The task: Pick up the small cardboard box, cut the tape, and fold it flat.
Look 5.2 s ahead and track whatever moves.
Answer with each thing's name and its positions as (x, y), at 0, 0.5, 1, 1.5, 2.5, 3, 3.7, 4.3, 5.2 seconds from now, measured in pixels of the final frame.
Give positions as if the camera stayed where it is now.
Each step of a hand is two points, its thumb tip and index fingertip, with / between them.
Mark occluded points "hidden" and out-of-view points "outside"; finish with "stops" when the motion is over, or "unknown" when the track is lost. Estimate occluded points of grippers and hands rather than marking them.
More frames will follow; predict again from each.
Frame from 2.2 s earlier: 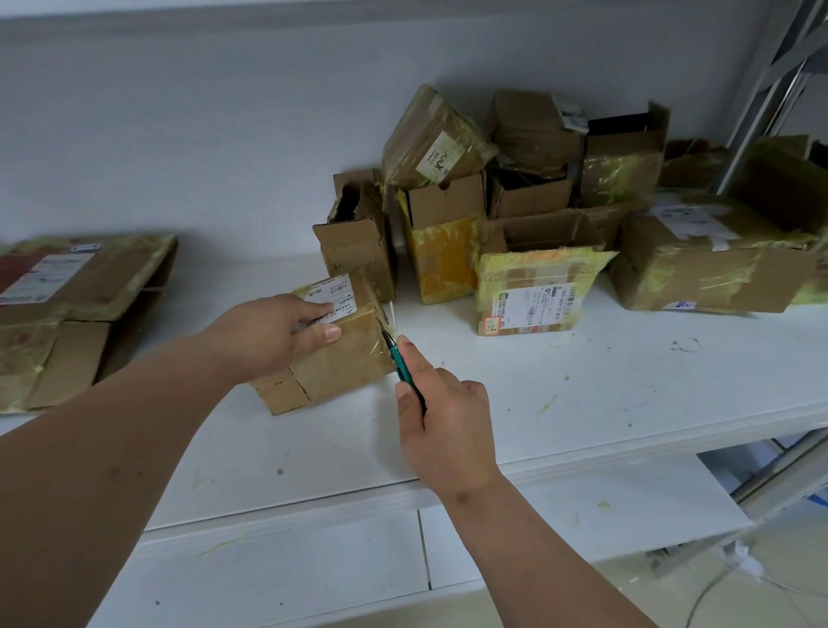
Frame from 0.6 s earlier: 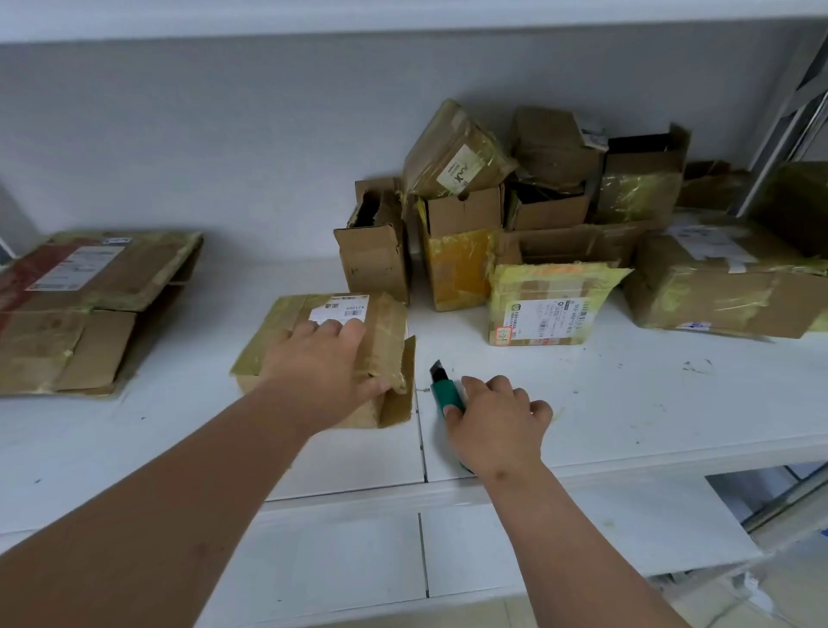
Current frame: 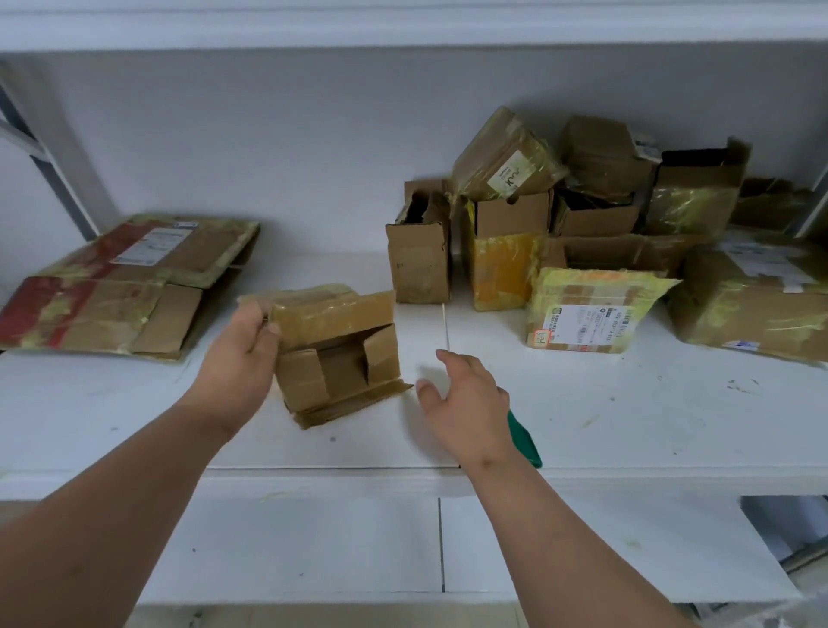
small cardboard box with white label: (331, 352) (293, 366) (299, 360) (287, 375) (300, 403) (300, 400) (305, 400) (336, 395) (207, 296)
left hand: (277, 322)/(290, 324) (212, 349)/(249, 329) (238, 380)/(243, 341) (192, 444)/(209, 394) (319, 423)/(283, 384) (319, 424)/(315, 369) (334, 438)/(308, 379) (302, 434)/(292, 385) (158, 323)/(155, 287)
right hand: (421, 374)/(437, 345) (329, 371)/(356, 330) (367, 355)/(350, 340) (328, 412)/(312, 380) (326, 422)/(335, 377) (324, 412)/(334, 372) (335, 417)/(345, 372) (370, 397)/(389, 369) (246, 292)/(249, 278)

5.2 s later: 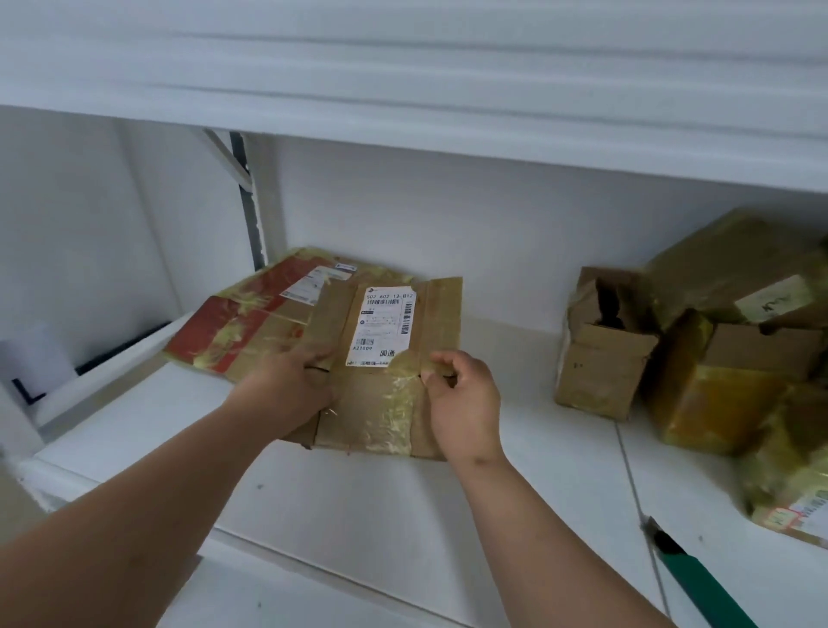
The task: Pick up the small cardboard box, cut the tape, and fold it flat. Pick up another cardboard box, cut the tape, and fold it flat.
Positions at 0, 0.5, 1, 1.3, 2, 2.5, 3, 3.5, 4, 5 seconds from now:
small cardboard box with white label: (380, 363) (303, 294) (308, 317) (310, 315) (303, 299) stops
green utility knife: (709, 593) (709, 593) (709, 593) (709, 593) (709, 593) (709, 593) (709, 593) (709, 593) (709, 593) (614, 526)
cardboard box with 060 label: (604, 346) (604, 346) (604, 346) (604, 346) (604, 346) (582, 345) (540, 400) (508, 475) (519, 501) (519, 480)
left hand: (331, 383)/(332, 341) (243, 299)/(249, 257) (285, 337)/(277, 312) (284, 336)/(281, 321) (424, 344)/(422, 314) (483, 380)/(475, 345) (488, 426)/(491, 337) (474, 504)/(473, 415) (562, 548)/(563, 448) (620, 478)/(577, 432)
right hand: (426, 370)/(428, 354) (307, 324)/(331, 285) (299, 353)/(328, 325) (306, 354)/(324, 337) (518, 375)/(523, 342) (625, 359)/(621, 349) (647, 395)/(650, 393) (635, 467)/(690, 437) (681, 550)/(666, 511) (718, 590)/(680, 537)

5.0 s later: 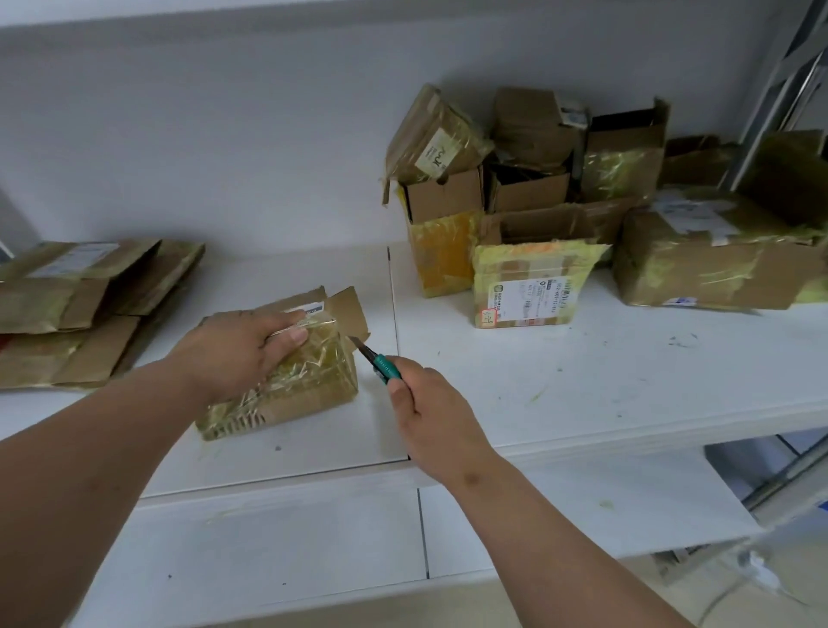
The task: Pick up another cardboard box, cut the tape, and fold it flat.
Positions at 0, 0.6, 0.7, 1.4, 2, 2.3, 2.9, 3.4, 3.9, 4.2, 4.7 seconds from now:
green utility knife: (388, 372) (370, 355) (369, 355) (368, 372) (391, 407) (406, 383) (392, 416) (380, 396) (354, 396) (367, 396) (349, 400)
cardboard box with 060 label: (285, 365) (283, 364) (283, 363) (273, 367) (274, 369) (279, 363) (288, 357) (287, 346) stops
left hand: (306, 326)/(309, 308) (302, 316)/(304, 301) (299, 317)/(303, 302) (283, 330)/(293, 314) (288, 327)/(296, 316) (313, 318)/(300, 305) (294, 353)/(292, 315) (308, 338)/(295, 311) stops
right hand: (395, 375)/(381, 353) (375, 359)/(363, 348) (374, 360)/(361, 351) (364, 371)/(359, 371) (393, 406)/(399, 419) (402, 388)/(400, 396) (389, 386)/(388, 352) (379, 364)/(380, 337) (355, 365)/(343, 348) (375, 368)/(366, 337) (354, 369)/(337, 349)

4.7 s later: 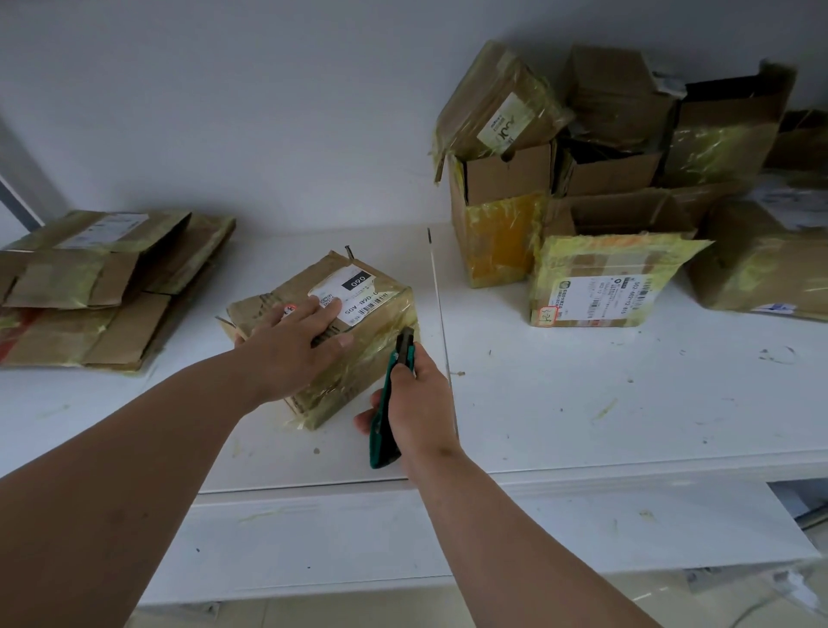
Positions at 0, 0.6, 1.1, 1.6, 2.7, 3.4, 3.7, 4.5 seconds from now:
green utility knife: (389, 399) (346, 440) (365, 455) (353, 470) (327, 511) (415, 456) (445, 446) (497, 345)
cardboard box with 060 label: (323, 335) (327, 335) (331, 339) (328, 340) (323, 344) (345, 342) (342, 352) (320, 348)
left hand: (347, 332)/(337, 298) (351, 330)/(342, 298) (318, 388)/(329, 321) (303, 377)/(320, 317) (268, 399)/(310, 332) (352, 350)/(350, 304) (341, 392)/(348, 333) (290, 336)/(289, 356)
right hand: (401, 369)/(385, 348) (360, 407)/(335, 382) (367, 424)/(350, 382) (364, 439)/(330, 404) (320, 483)/(298, 440) (418, 424)/(410, 381) (443, 402)/(436, 369) (453, 391)/(462, 344)

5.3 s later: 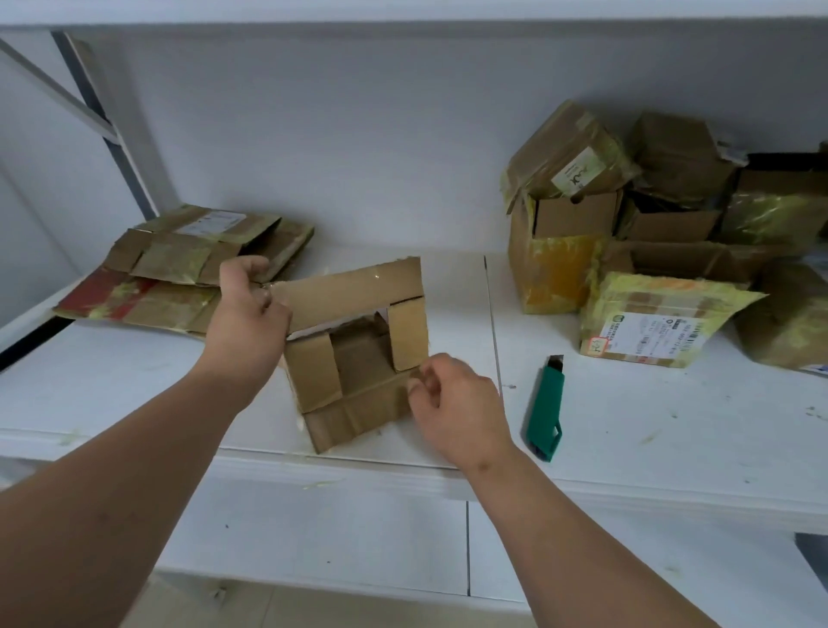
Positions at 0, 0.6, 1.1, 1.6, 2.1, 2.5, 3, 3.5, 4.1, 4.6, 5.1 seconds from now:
cardboard box with 060 label: (354, 352) (354, 337) (368, 329) (346, 334) (343, 357) stops
left hand: (280, 296)/(271, 262) (294, 288)/(299, 274) (303, 314)/(299, 262) (284, 372)/(275, 340) (290, 390)/(268, 418) (311, 395)/(301, 370) (345, 380)/(320, 354) (350, 364)/(324, 325) (315, 371)/(316, 327) (292, 384)/(263, 349) (276, 370)/(268, 329)
right hand: (413, 378)/(417, 383) (392, 336)/(436, 292) (445, 316)/(436, 299) (412, 360)/(390, 340) (385, 405)/(379, 376) (375, 387)/(375, 356) (359, 365)/(367, 338) (352, 361)/(359, 328) (358, 353)/(358, 330) (360, 359)/(364, 337) (393, 360)/(405, 338)

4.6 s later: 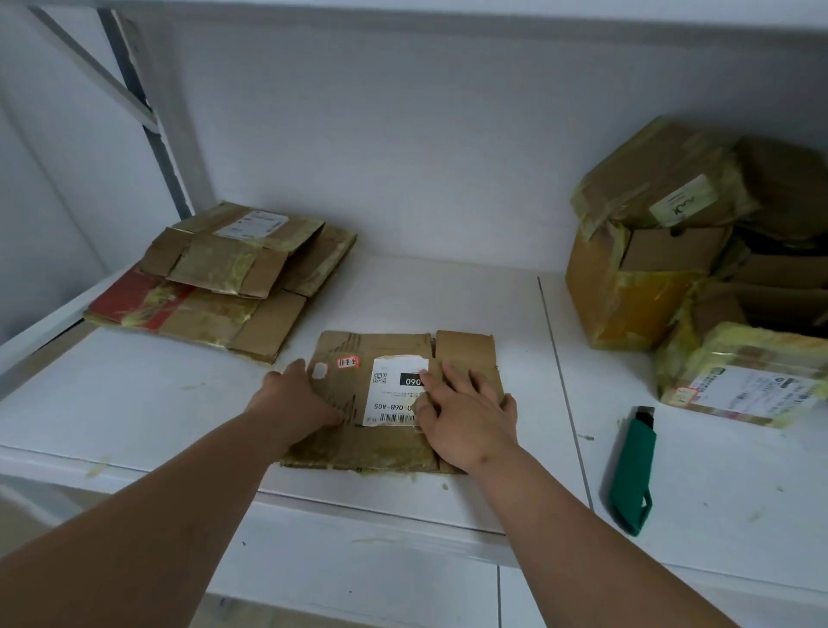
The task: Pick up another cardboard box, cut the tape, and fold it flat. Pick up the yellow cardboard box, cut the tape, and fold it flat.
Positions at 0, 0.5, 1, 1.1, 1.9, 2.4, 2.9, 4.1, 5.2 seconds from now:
cardboard box with 060 label: (395, 400) (394, 403) (381, 374) (392, 368) (369, 283) (217, 237) (187, 215) (187, 235) (369, 227)
open box with yellow tape and white label: (747, 359) (747, 359) (747, 359) (747, 359) (747, 359) (747, 359) (747, 359) (747, 359) (780, 356)
left hand: (343, 416)/(308, 372) (327, 401)/(318, 352) (317, 349)/(317, 279) (327, 340)/(328, 267) (317, 286)/(234, 256) (194, 260)/(180, 222) (184, 239)/(174, 208) (306, 266)/(305, 235) (587, 335)/(575, 292)
right hand: (422, 394)/(422, 367) (462, 401)/(472, 374) (456, 378)/(490, 302) (461, 366)/(490, 297) (435, 294)/(434, 294) (314, 273)/(307, 267) (266, 247)/(264, 224) (348, 293)/(352, 305) (723, 365)/(733, 335)

